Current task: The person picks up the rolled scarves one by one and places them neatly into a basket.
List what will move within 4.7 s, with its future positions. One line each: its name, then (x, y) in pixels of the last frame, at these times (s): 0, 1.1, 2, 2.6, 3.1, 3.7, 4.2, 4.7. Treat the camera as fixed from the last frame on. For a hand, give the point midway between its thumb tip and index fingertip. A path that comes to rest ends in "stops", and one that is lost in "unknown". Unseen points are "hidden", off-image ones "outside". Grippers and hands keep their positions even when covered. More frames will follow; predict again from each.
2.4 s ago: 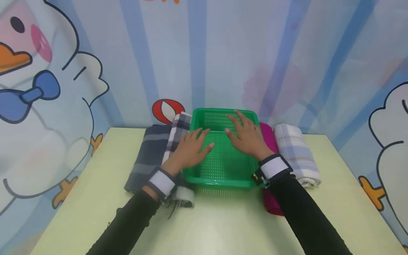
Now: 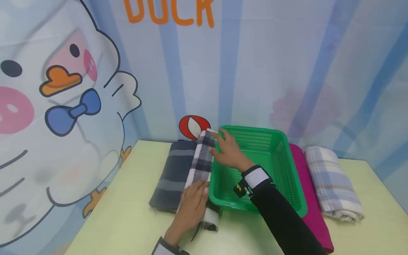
left hand: (207, 181) (204, 184) (201, 181) (198, 183) (197, 183) (200, 187) (197, 183) (190, 176)
right hand: (209, 140) (209, 143) (201, 142) (198, 144) (196, 144) stops

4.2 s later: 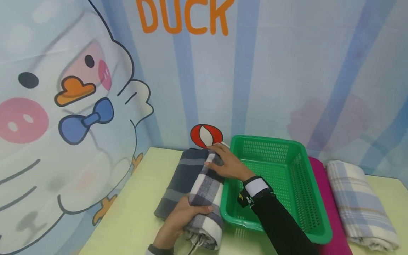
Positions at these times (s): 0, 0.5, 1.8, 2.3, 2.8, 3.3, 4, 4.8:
grey and white plaid rolled scarf: (207, 193) (203, 193) (203, 190) (202, 184) (205, 183) (211, 182) (217, 180) (229, 182)
left hand: (207, 195) (200, 188) (199, 183) (198, 181) (201, 182) (206, 185) (211, 185) (219, 188)
right hand: (206, 153) (206, 151) (208, 144) (212, 141) (217, 135) (223, 132) (231, 128) (238, 129)

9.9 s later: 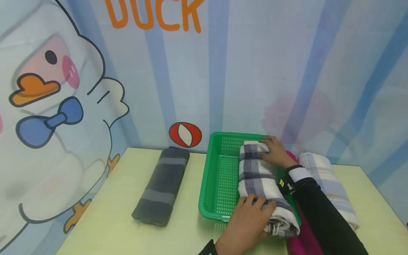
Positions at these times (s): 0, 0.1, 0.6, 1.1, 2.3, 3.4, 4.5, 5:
left hand: (267, 213) (267, 213) (267, 208) (261, 213) (267, 211) (283, 211) (295, 217) (299, 219)

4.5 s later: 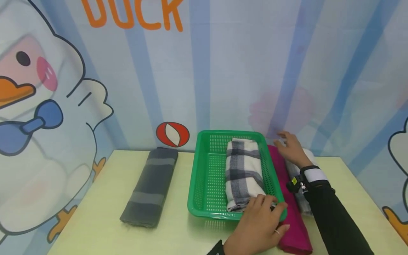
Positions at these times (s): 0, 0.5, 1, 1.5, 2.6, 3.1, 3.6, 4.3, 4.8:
left hand: (280, 209) (284, 210) (290, 213) (294, 221) (288, 234) (283, 228) (280, 225) (280, 227) (280, 223)
right hand: (270, 136) (274, 144) (272, 148) (269, 152) (269, 156) (269, 157) (270, 153) (273, 147) (273, 146)

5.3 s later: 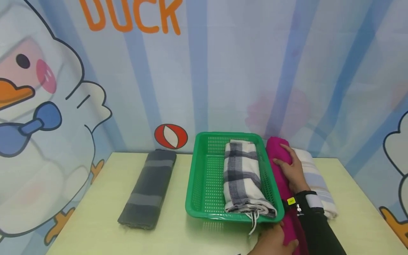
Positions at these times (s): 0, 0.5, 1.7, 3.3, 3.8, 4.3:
magenta rolled scarf: (286, 194) (287, 196) (300, 199) (303, 193) (299, 191) (294, 188)
right hand: (272, 148) (276, 150) (290, 151) (306, 157) (307, 155) (306, 153)

